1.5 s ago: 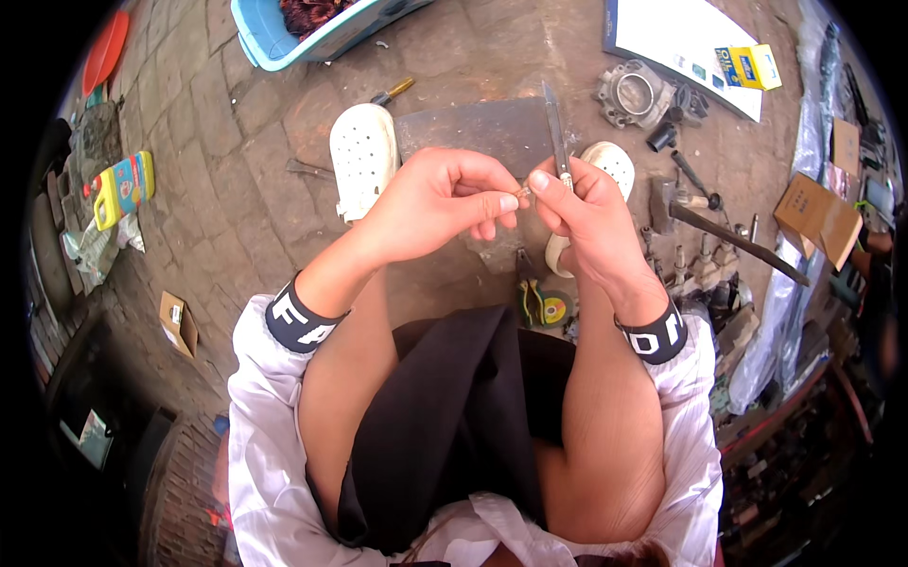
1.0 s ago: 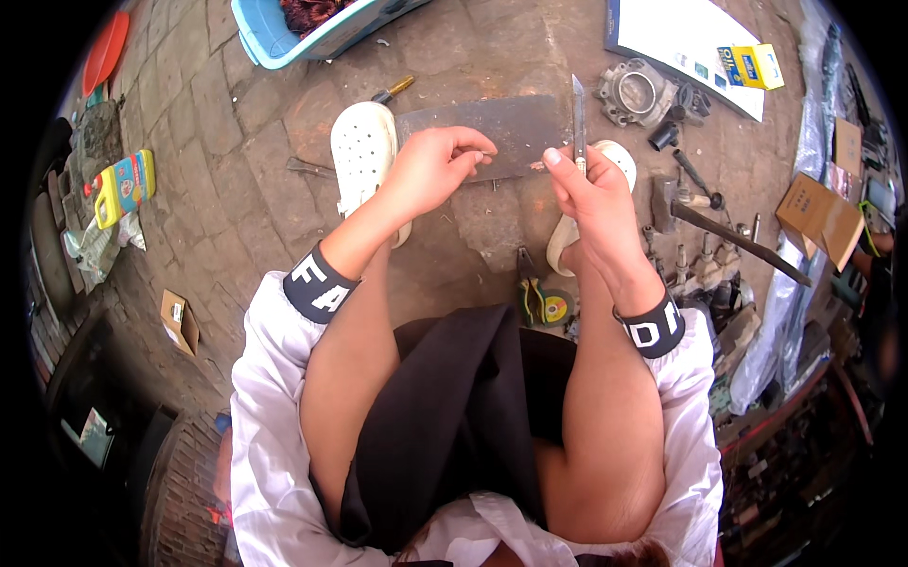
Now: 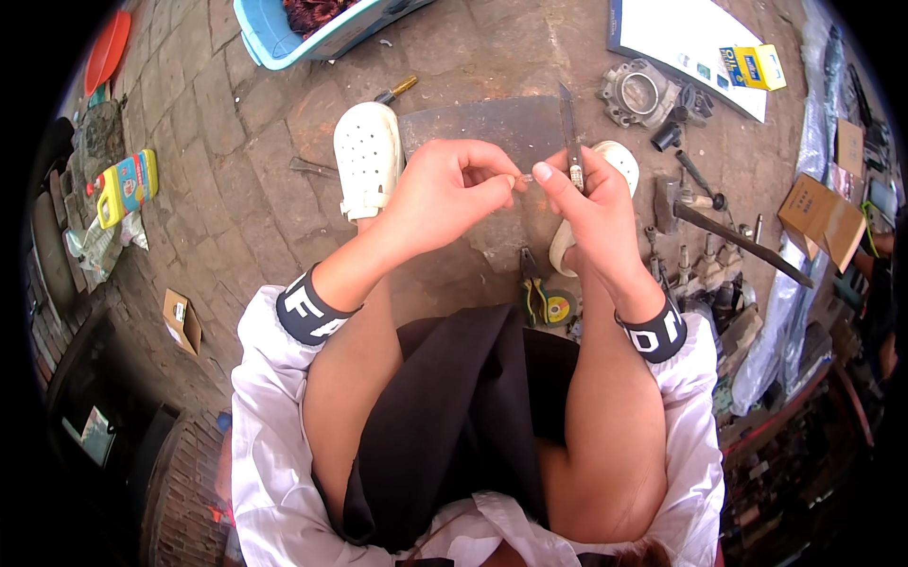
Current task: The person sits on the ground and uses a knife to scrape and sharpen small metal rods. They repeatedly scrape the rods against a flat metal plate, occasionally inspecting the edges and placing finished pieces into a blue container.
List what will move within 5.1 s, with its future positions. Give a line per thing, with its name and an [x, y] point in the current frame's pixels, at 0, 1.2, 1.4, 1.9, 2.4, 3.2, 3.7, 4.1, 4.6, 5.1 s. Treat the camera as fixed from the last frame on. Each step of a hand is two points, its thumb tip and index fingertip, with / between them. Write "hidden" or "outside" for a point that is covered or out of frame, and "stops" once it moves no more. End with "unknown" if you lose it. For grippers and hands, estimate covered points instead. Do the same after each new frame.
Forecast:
small metal knife: [572, 142] [585, 145] [599, 149] [581, 159] [573, 153] [565, 147] [548, 134] [522, 158] [510, 161] [502, 155]
small thin metal rod: [525, 177] [541, 167] [541, 175] [540, 181] [535, 175] [532, 177] [508, 159] [490, 149] stops
left hand: [506, 185]/[517, 186] [535, 168]/[540, 165] [535, 189]/[538, 183] [521, 186]/[529, 176] [507, 182]/[520, 171] [515, 190]/[514, 180] [505, 168]/[507, 174] [485, 157]/[491, 162] stops
right hand: [539, 170]/[543, 178] [551, 174]/[552, 178] [565, 175]/[563, 169] [555, 183]/[552, 182] [544, 180]/[542, 179] [541, 182]/[547, 180] [558, 150]/[553, 156] [537, 170]/[542, 165] [532, 180]/[515, 157] [532, 178]/[510, 154]

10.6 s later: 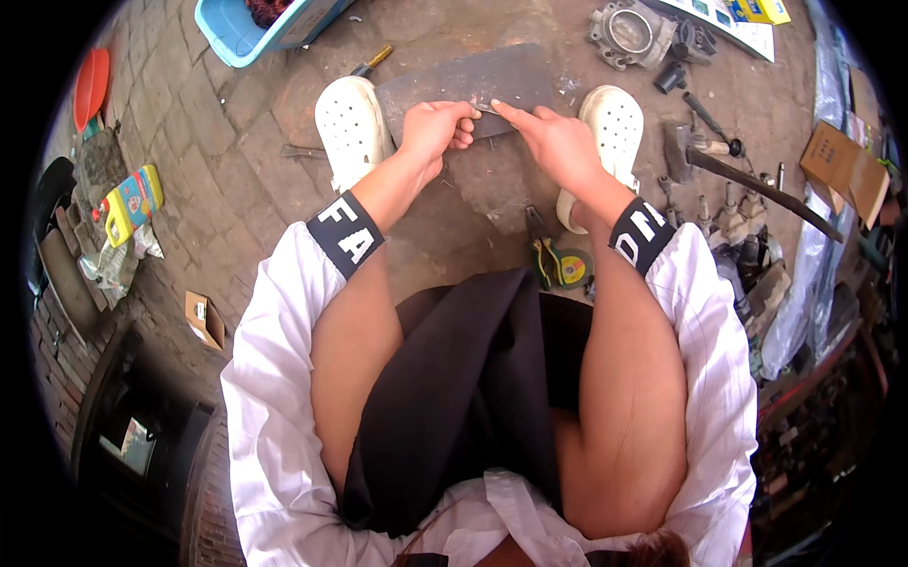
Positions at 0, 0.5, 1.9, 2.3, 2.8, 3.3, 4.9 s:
small metal knife: [488, 109] [489, 111] [535, 86] [497, 66] [515, 68] [535, 73] [489, 109]
right hand: [524, 130]/[500, 106] [519, 130]/[499, 109] [535, 105]/[527, 106] [485, 87]/[476, 90] [497, 104]/[497, 106] [509, 102]/[503, 112] [509, 125]/[497, 114]

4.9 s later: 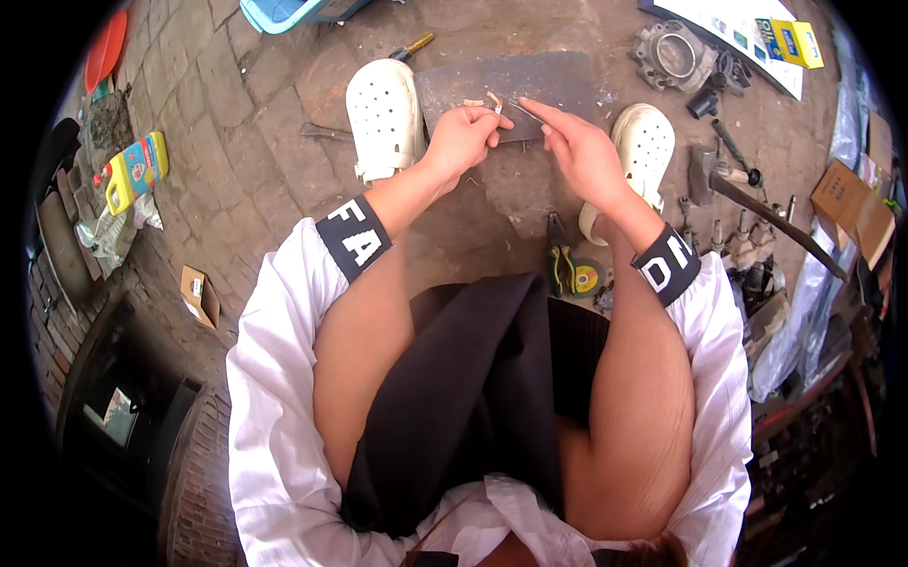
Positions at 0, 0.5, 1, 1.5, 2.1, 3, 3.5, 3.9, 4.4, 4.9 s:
small metal knife: [528, 112] [517, 119] [514, 118] [514, 117] [510, 116] [511, 117] [514, 120] [516, 121] [518, 115] [509, 115]

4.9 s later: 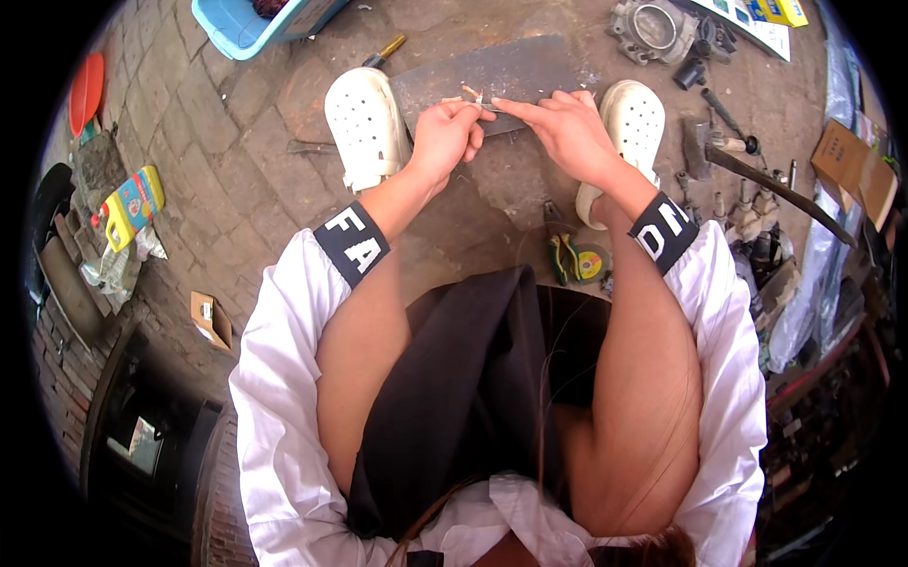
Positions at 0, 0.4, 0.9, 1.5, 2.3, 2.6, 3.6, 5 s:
small metal knife: [491, 108] [491, 106] [489, 106] [488, 105] [486, 104] [486, 104] [485, 105] [579, 82]
small thin metal rod: [478, 98] [478, 99] [476, 98] [475, 98] [473, 98] [474, 100] [473, 99] [505, 109]
left hand: [477, 109]/[492, 120] [478, 110]/[492, 120] [476, 111]/[490, 120] [476, 111]/[485, 120] [473, 109]/[484, 119] [473, 110]/[484, 119] [472, 110]/[483, 121] [498, 120]/[511, 139]
right hand: [538, 120]/[503, 102] [537, 119]/[502, 102] [533, 122]/[502, 105] [529, 120]/[500, 104] [528, 120]/[497, 103] [529, 120]/[497, 104] [529, 121]/[497, 103] [554, 99]/[545, 92]

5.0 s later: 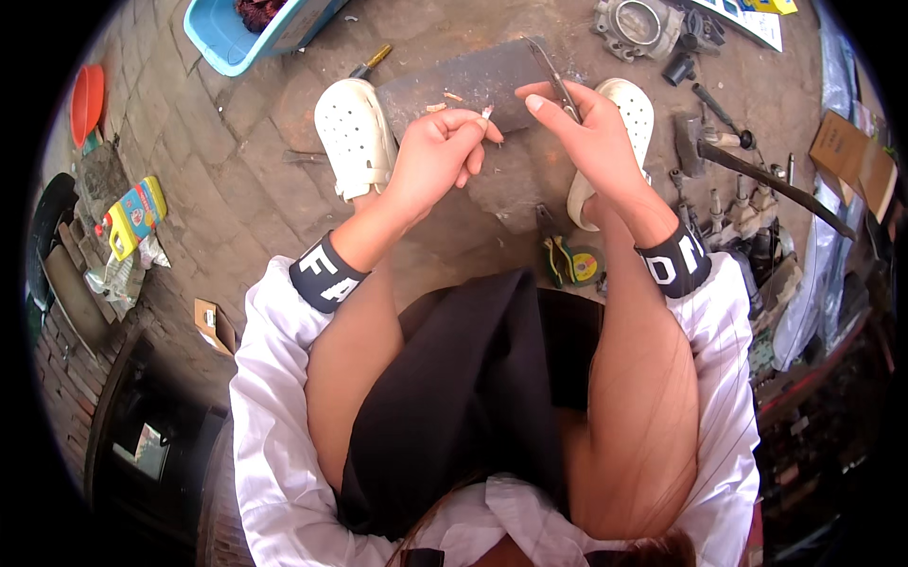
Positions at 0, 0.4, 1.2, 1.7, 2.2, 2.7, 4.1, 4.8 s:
small metal knife: [558, 82] [579, 99] [511, 103] [491, 114] [487, 118] [485, 117] [481, 116] [478, 116]
small thin metal rod: [487, 113] [515, 139] [486, 108] [465, 112] stops
left hand: [479, 124]/[493, 142] [504, 150]/[518, 171] [483, 119]/[502, 137] [462, 125]/[478, 132] [464, 121]/[479, 130] [462, 122]/[478, 130] [456, 120]/[470, 130] [456, 120]/[470, 130]
right hand: [533, 101]/[525, 94] [538, 136]/[531, 137] [536, 115]/[524, 115] [514, 123]/[493, 107] [509, 125]/[491, 113] [509, 124]/[491, 111] stops

